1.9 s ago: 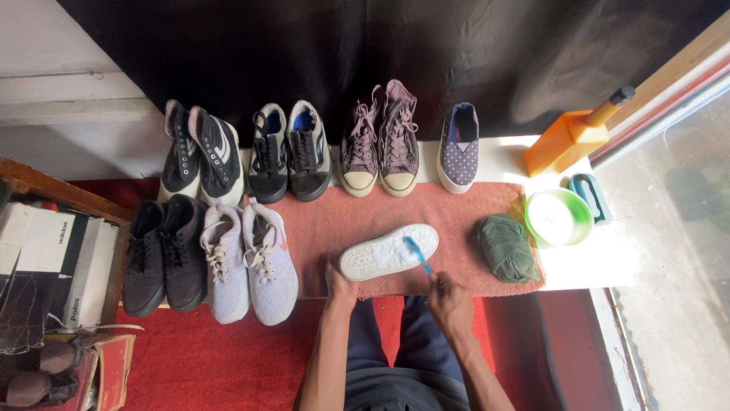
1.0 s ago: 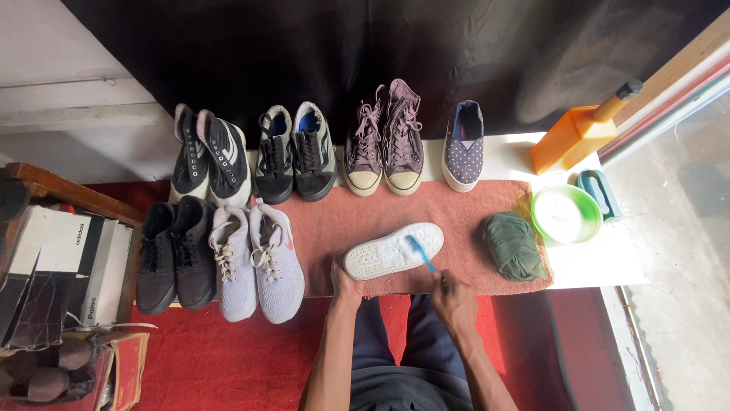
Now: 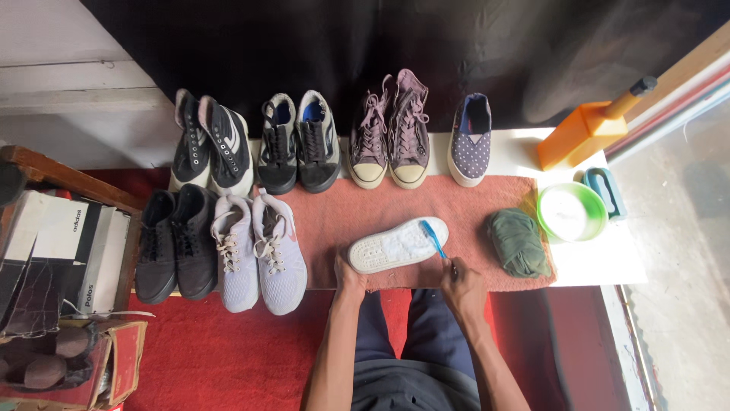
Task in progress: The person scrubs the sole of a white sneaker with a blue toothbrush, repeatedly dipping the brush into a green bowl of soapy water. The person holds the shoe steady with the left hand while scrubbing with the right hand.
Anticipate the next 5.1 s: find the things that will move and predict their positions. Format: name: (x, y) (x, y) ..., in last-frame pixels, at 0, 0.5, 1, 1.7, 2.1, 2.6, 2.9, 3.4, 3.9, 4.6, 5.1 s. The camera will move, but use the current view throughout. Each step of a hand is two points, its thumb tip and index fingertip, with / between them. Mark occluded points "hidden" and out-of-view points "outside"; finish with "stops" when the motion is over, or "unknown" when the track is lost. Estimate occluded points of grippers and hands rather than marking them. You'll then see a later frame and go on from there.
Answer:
blue toothbrush: (438, 244) (421, 249) (429, 245) (430, 249) (445, 243) (424, 258) (418, 258) (435, 248) (428, 251) (442, 250) (437, 253)
right hand: (447, 262)/(449, 270) (433, 265)/(436, 278) (439, 264)/(440, 276) (441, 266)/(444, 279) (454, 257)/(455, 269) (433, 276)/(434, 289) (428, 276)/(428, 290) (443, 267)/(443, 278) (437, 270)/(441, 284) (450, 267)/(451, 281) (449, 269)/(449, 278)

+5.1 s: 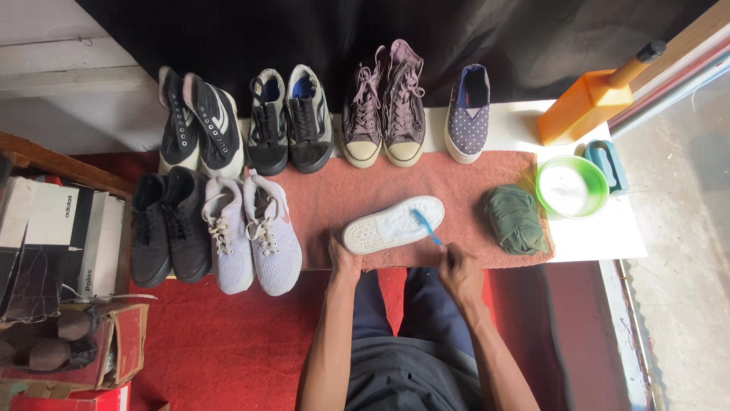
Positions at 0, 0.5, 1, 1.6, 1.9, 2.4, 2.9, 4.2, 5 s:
blue toothbrush: (431, 232) (427, 236) (437, 228) (435, 227) (433, 230) (417, 236) (425, 229) (415, 236) (428, 227)
right hand: (443, 248)/(444, 257) (440, 255)/(439, 266) (446, 246)/(444, 255) (446, 246)/(444, 257) (442, 247)/(442, 257) (427, 251)/(433, 266) (435, 248)/(434, 259) (427, 254)/(429, 264) (439, 245)/(440, 256)

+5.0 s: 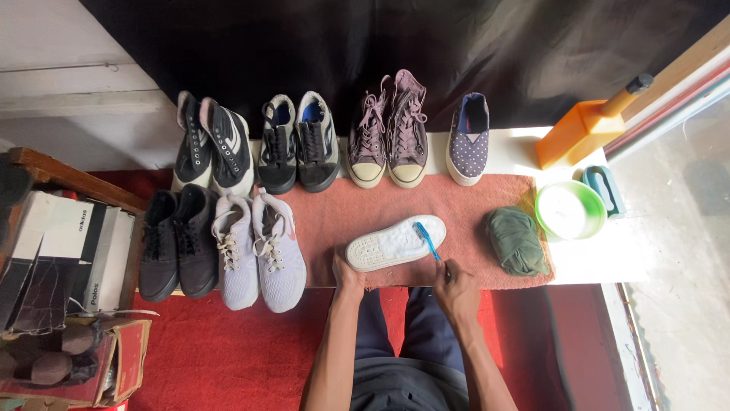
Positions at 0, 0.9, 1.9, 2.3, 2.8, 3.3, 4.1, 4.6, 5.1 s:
blue toothbrush: (431, 245) (433, 243) (427, 251) (416, 256) (429, 252) (433, 251) (413, 253) (447, 244) (432, 249)
right hand: (442, 264)/(442, 274) (443, 261)/(444, 273) (440, 271)/(440, 280) (428, 272)/(431, 285) (439, 271)/(440, 283) (443, 268)/(444, 279) (425, 271)/(428, 283) (455, 261)/(454, 274) (443, 267)/(444, 277)

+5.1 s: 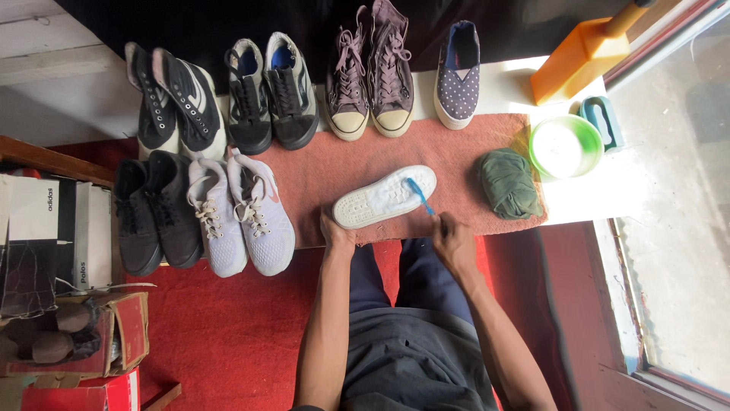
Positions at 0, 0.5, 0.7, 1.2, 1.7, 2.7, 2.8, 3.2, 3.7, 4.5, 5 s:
blue toothbrush: (424, 201) (432, 199) (435, 194) (432, 195) (439, 193) (414, 203) (409, 207) (440, 193) (429, 201) (416, 207) (403, 214)
right hand: (436, 218)/(438, 228) (442, 217)/(439, 228) (445, 210)/(444, 223) (440, 212)/(439, 223) (447, 210)/(447, 221) (427, 222)/(430, 230) (425, 226)/(427, 233) (449, 212)/(447, 224) (437, 219)/(437, 230) (427, 225)/(429, 233) (413, 231)/(418, 241)

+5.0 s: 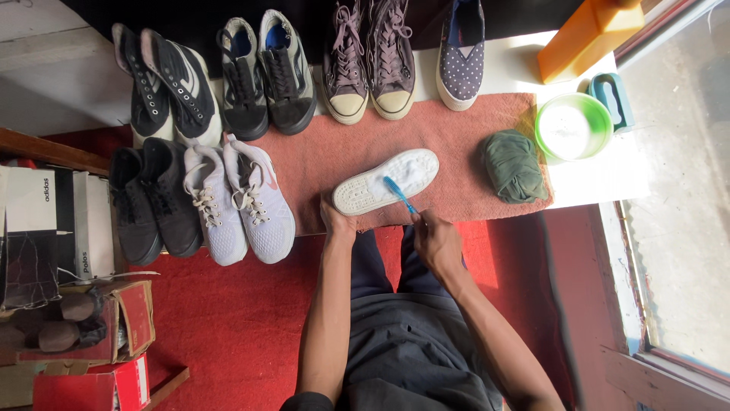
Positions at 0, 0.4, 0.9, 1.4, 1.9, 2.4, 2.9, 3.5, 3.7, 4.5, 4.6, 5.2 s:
blue toothbrush: (405, 200) (421, 192) (396, 204) (426, 190) (408, 197) (415, 198) (426, 188) (429, 185) (411, 195) (422, 187) (423, 185) (440, 188)
right hand: (416, 217)/(420, 227) (430, 209)/(432, 220) (410, 223)/(414, 232) (436, 209)/(436, 219) (421, 215)/(423, 223) (424, 217)/(427, 228) (439, 205)/(439, 218) (442, 204)/(440, 213) (424, 213)/(426, 222) (434, 209)/(437, 217) (435, 205)/(435, 215) (447, 208)/(444, 220)

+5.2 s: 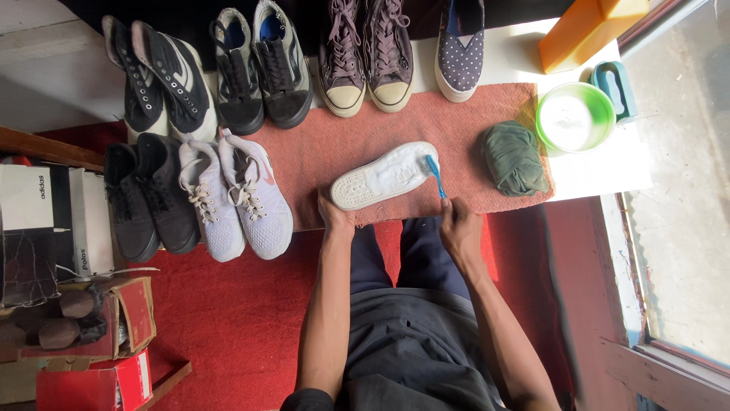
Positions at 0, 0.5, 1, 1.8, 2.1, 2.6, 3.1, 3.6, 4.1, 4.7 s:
blue toothbrush: (439, 180) (408, 189) (430, 179) (424, 181) (424, 181) (404, 193) (434, 179) (410, 191) (432, 175) (426, 172)
right hand: (447, 201)/(444, 213) (420, 207)/(422, 217) (440, 200)/(436, 211) (435, 201)/(435, 211) (434, 200)/(433, 210) (419, 210)/(419, 217) (443, 197)/(441, 211) (422, 209)/(423, 219) (443, 197)/(441, 208) (439, 192)/(437, 201)

